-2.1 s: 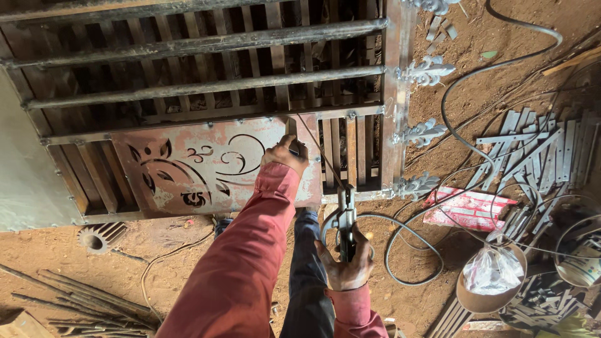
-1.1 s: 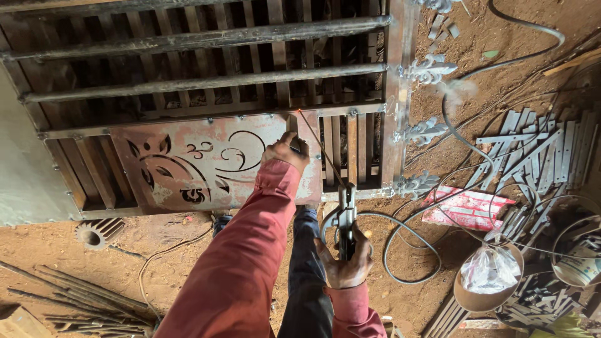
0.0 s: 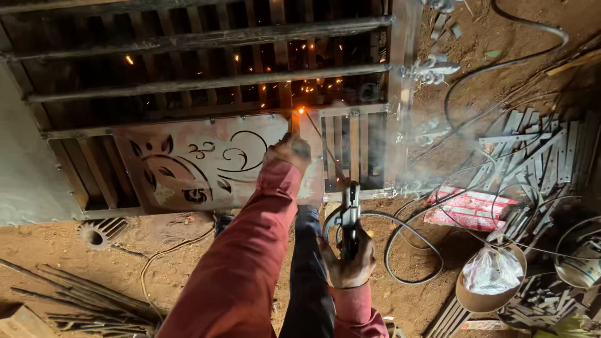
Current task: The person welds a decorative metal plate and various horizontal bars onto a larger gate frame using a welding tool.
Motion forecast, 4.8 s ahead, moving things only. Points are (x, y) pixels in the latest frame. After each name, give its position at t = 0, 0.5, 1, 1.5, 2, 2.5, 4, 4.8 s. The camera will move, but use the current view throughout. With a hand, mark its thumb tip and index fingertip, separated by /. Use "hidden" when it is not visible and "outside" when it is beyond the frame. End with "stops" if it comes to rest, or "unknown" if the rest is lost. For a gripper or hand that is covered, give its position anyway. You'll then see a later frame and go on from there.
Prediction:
black welding electrode holder with rod: (349, 222) (347, 220) (353, 227) (393, 240) (389, 245) (355, 217) (358, 213) (356, 208)
left hand: (305, 147)/(296, 131) (306, 145)/(297, 134) (306, 143)/(297, 133) (300, 138)/(292, 128) (307, 132)/(299, 119) (308, 134)/(302, 125) (308, 138)/(300, 133) (311, 136)/(303, 128)
right hand: (321, 237)/(358, 222) (318, 238)/(356, 223) (324, 240)/(355, 228) (363, 249)/(401, 244) (359, 255)/(396, 248) (329, 232)/(362, 217) (329, 225)/(359, 213) (326, 224)/(361, 209)

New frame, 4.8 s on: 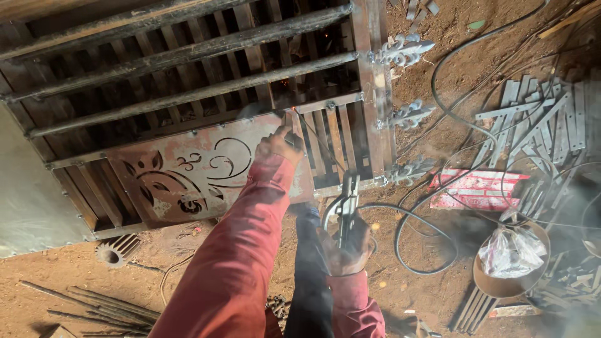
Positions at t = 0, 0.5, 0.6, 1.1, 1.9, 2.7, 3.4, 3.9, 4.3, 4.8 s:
black welding electrode holder with rod: (347, 210) (348, 210) (348, 210) (349, 212) (352, 214) (339, 238) (247, 211) (239, 201) (234, 201) (225, 204)
short metal square tube: (290, 131) (290, 132) (289, 132) (289, 133) hidden (223, 149) (173, 151) (186, 151) (189, 158) (182, 154)
left hand: (298, 138)/(290, 130) (297, 139)/(290, 133) (297, 137)/(290, 131) (296, 138)/(290, 133) (300, 137)/(294, 134) (229, 145)/(223, 137) (172, 151)/(171, 146) (191, 151)/(187, 146) (195, 155)/(190, 152) (191, 154)/(186, 153)
right hand: (318, 229)/(353, 211) (319, 229)/(350, 211) (320, 228)/(352, 211) (321, 231)/(352, 213) (355, 233)/(361, 214) (317, 263)/(345, 242) (238, 241)/(249, 212) (231, 232)/(244, 201) (226, 231)/(239, 199) (219, 235)/(231, 202)

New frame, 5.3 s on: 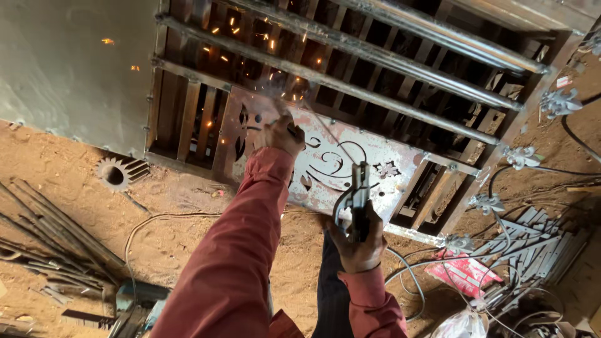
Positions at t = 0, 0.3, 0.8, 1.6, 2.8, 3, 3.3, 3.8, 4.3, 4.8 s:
black welding electrode holder with rod: (359, 201) (353, 199) (354, 199) (361, 202) (354, 199) (364, 205) (376, 212) (351, 193) (325, 179) (322, 180)
short metal square tube: (287, 120) (290, 126) (294, 126) (293, 125) (295, 126) (293, 128) (284, 131) (248, 102) (253, 113) hidden
left hand: (297, 124)/(294, 125) (298, 130)/(293, 128) (298, 131)/(293, 126) (302, 128)/(296, 127) (301, 129)/(296, 126) (301, 129)/(296, 127) (288, 134)/(284, 127) (258, 109)/(251, 104) (257, 114)/(253, 109) (260, 117)/(256, 112)
right hand: (332, 222)/(370, 201) (327, 222)/(365, 200) (327, 222)/(365, 199) (335, 219)/(366, 202) (326, 222)/(361, 201) (333, 226)/(372, 206) (342, 230)/(384, 216) (323, 218)/(357, 197) (303, 206)/(333, 181) (298, 206)/(331, 178)

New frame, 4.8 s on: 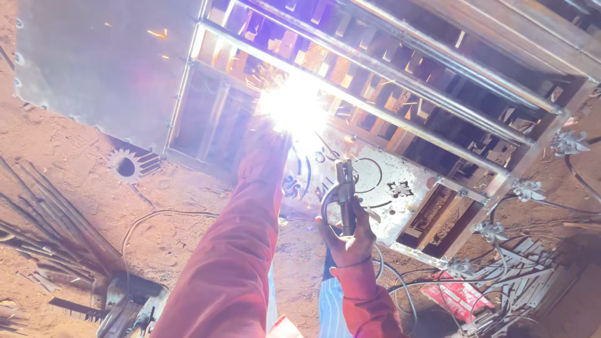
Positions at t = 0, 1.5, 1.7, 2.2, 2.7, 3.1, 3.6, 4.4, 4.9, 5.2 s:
black welding electrode holder with rod: (346, 197) (346, 194) (346, 194) (360, 201) (376, 210) (364, 201) (328, 175) stops
short metal square tube: hidden (280, 121) (280, 123) (282, 121) (275, 123) (254, 108) stops
left hand: (283, 127)/(278, 121) (285, 127)/(279, 119) (285, 127)/(279, 120) (284, 128)/(278, 119) (279, 123)/(273, 115) (259, 105)/(258, 101) (256, 108)/(251, 103) (257, 111)/(255, 104) (258, 110)/(255, 104) (263, 112)/(259, 107)
right hand: (319, 220)/(355, 196) (319, 218)/(353, 197) (320, 218)/(353, 197) (329, 223)/(366, 203) (342, 230)/(383, 212) (334, 225)/(371, 205) (305, 202)/(335, 179) stops

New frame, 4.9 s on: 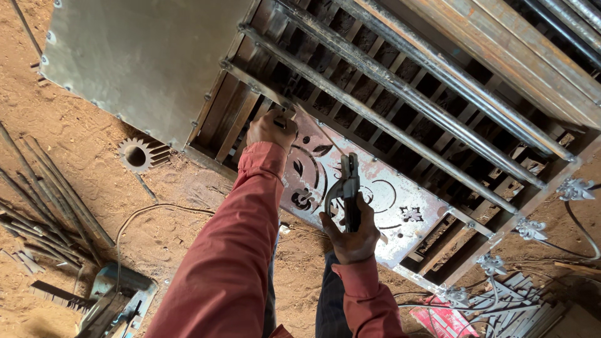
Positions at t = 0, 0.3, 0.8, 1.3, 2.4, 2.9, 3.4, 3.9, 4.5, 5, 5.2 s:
black welding electrode holder with rod: (349, 192) (349, 193) (352, 193) (350, 195) (350, 193) (343, 190) (343, 195) (361, 213) (396, 293) (444, 308) (457, 329)
short metal square tube: (284, 118) (285, 119) (285, 119) (285, 120) (287, 122) (287, 121) (285, 126) (286, 117) (277, 98) (338, 152) (364, 174)
left hand: (288, 118)/(285, 111) (292, 120)/(288, 114) (291, 119)/(285, 112) (290, 118)/(286, 113) (294, 121)/(285, 114) (294, 122)/(287, 115) (297, 124)/(280, 115) (300, 123)/(277, 107) (292, 113)/(267, 98) (319, 120)/(304, 105) (342, 140)/(331, 125)
right hand: (322, 215)/(358, 194) (322, 217)/(356, 195) (325, 216)/(360, 196) (321, 218)/(357, 196) (322, 215)/(358, 194) (317, 214)/(353, 191) (317, 218)/(352, 193) (329, 232)/(371, 216) (368, 302)/(406, 292) (426, 311)/(441, 301) (436, 325)/(454, 330)

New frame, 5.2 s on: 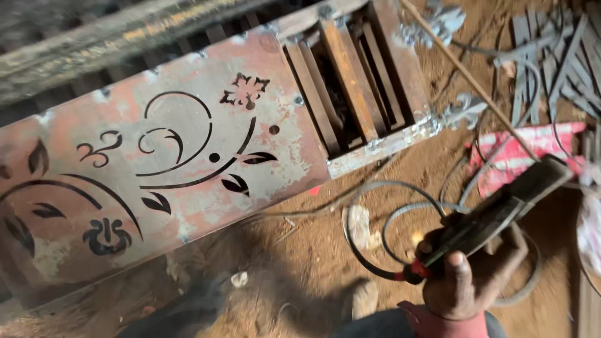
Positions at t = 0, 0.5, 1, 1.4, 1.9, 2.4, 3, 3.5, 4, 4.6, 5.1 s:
black welding electrode holder with rod: (493, 214) (478, 181) (489, 204) (545, 261) (458, 249) (439, 236) (436, 232) (430, 232) (433, 228) (429, 227) (447, 234)
short metal square tube: (111, 203) (245, 155) (291, 130) (285, 115) (292, 126) (300, 103) (300, 97) hidden hidden hidden hidden
left hand: (103, 197)/(67, 201) (242, 160)/(215, 146) (299, 118)/(276, 108) (292, 100)/(267, 85) (305, 105)/(279, 90) (313, 113)/(283, 94) (307, 113)/(284, 95) (305, 115)/(285, 106) (305, 111)/(283, 98) (309, 114)/(287, 101) (311, 117)/(281, 97)
right hand: (456, 252)/(498, 218) (438, 202)/(487, 180) (457, 248)/(495, 212) (505, 302)/(551, 265) (432, 282)/(471, 247) (416, 272)/(454, 232) (412, 270)/(446, 228) (409, 268)/(440, 226) (409, 264)/(440, 230) (406, 264)/(437, 226) (420, 274)/(453, 233)

